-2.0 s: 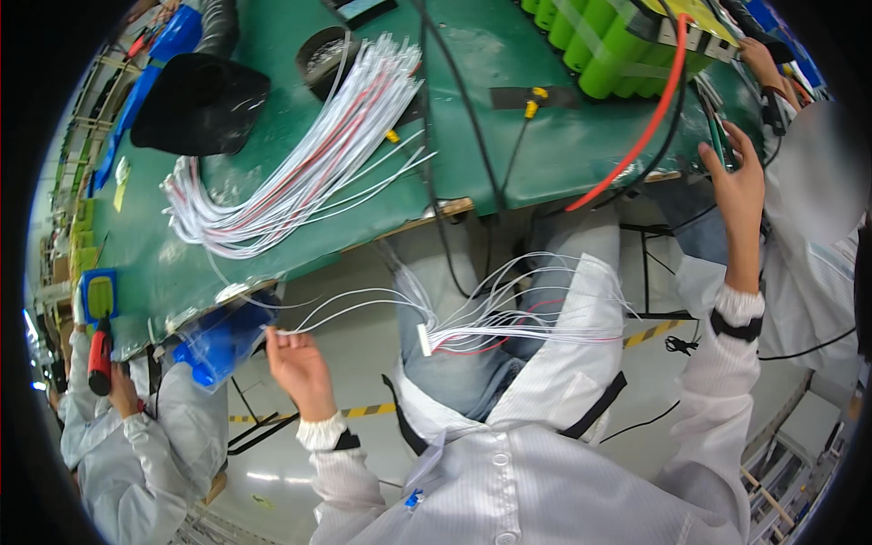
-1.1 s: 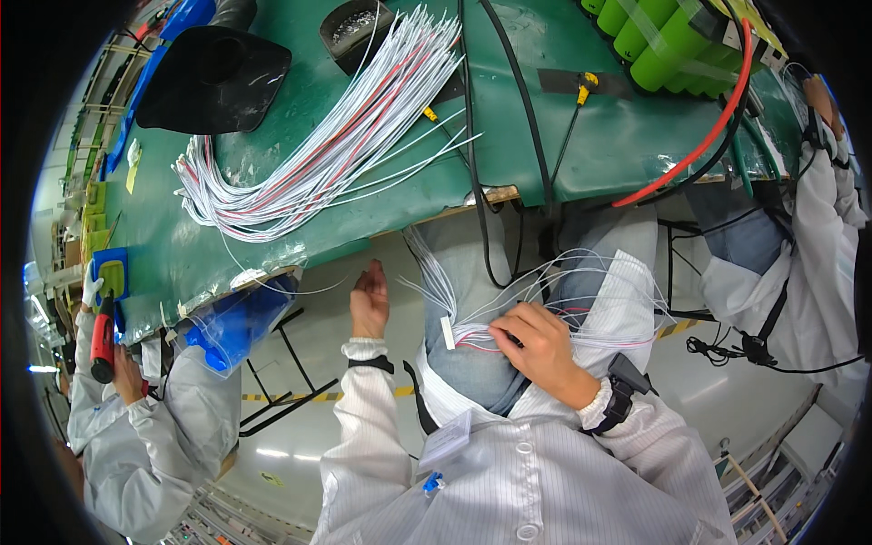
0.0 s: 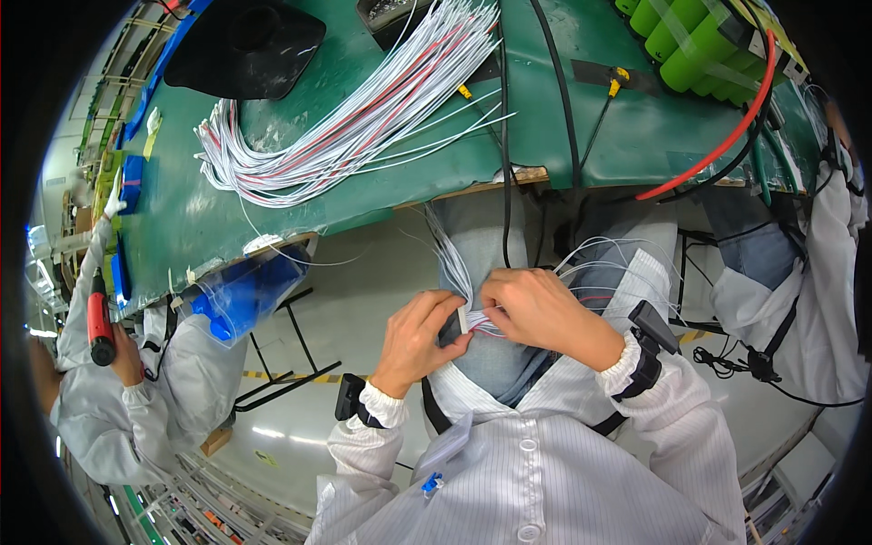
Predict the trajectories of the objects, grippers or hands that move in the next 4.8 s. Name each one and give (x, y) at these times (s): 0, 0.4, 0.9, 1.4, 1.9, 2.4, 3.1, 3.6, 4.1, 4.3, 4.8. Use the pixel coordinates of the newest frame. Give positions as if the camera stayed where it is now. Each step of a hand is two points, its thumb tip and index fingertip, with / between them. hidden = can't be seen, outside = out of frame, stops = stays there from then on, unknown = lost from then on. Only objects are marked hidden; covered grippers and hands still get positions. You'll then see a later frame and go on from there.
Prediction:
white wire harness with connector: (493, 322) (497, 325) (499, 328) (499, 323) (508, 318) (518, 315) (522, 313) (532, 313) (535, 313) (550, 315) (539, 306)
left hand: (462, 335)/(461, 303) (465, 332)/(466, 307) (468, 333)/(467, 303) (466, 336)/(468, 300) (466, 333)/(468, 300) (466, 334)/(466, 300) (459, 334)/(460, 299) (457, 334)/(457, 299) (633, 380)/(646, 321) (681, 351)/(683, 327) (630, 318)/(629, 316)
right hand: (495, 310)/(497, 305) (499, 310)/(500, 308) (498, 315)/(505, 310) (502, 307)/(503, 306) (576, 299)/(577, 296) (666, 290)/(666, 285) (710, 299)/(714, 292) (722, 314)/(723, 305) (709, 333)/(710, 325) (705, 339)/(707, 332) (733, 329)/(736, 322)

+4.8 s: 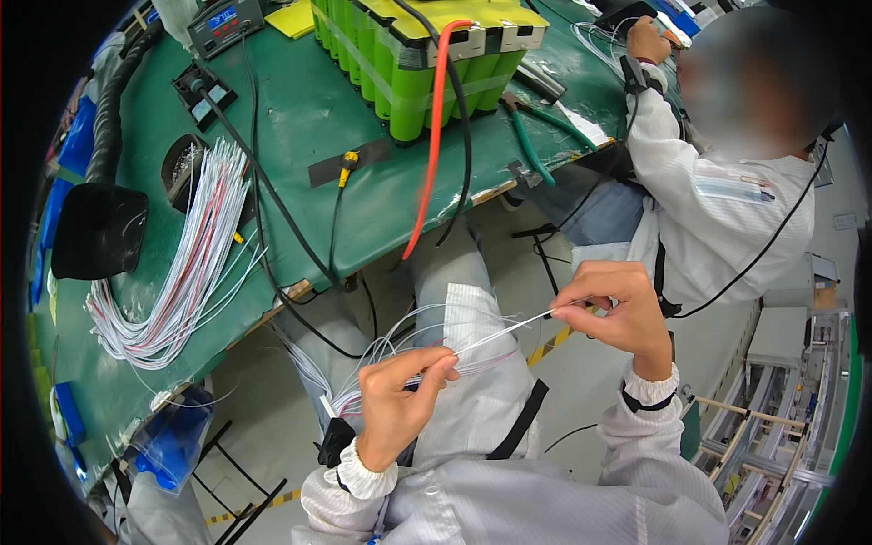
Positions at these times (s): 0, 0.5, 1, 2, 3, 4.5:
white wire harness with connector: (357, 384) (353, 392) (359, 391) (360, 395) (378, 384) (357, 393)
left hand: (449, 357)/(450, 355) (462, 366)/(458, 355) (361, 423)/(340, 400) (341, 429)/(324, 400) (330, 428)/(312, 405) (470, 333)/(470, 331)
right hand: (559, 316)/(558, 309) (519, 359)/(513, 340) (535, 328)/(533, 321) (578, 265)/(585, 266) (587, 285)/(587, 279) (536, 170)/(553, 105)

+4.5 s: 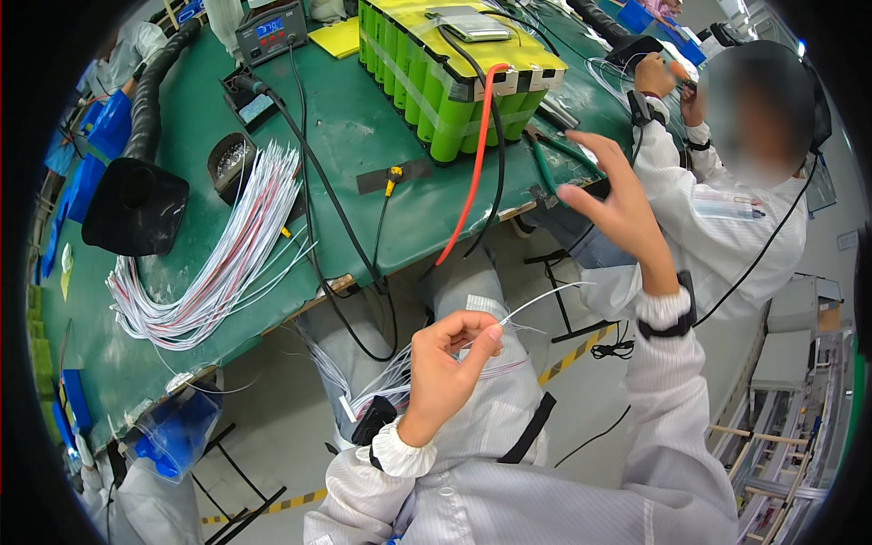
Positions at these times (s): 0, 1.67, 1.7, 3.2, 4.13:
white wire harness with connector: (390, 381) (386, 384) (386, 384) (375, 384) (405, 400)
green-handled wire cutters: (550, 154) (530, 365) (530, 365) (559, 336) (545, 168)
left hand: (498, 332)/(497, 331) (484, 355)/(486, 351) (485, 357)/(486, 352) (474, 370)/(473, 364) (258, 410)/(262, 413)
right hand: (559, 193)/(575, 138) (533, 393)/(520, 372) (531, 393)/(521, 373) (541, 363)/(540, 355) (525, 231)/(538, 216)

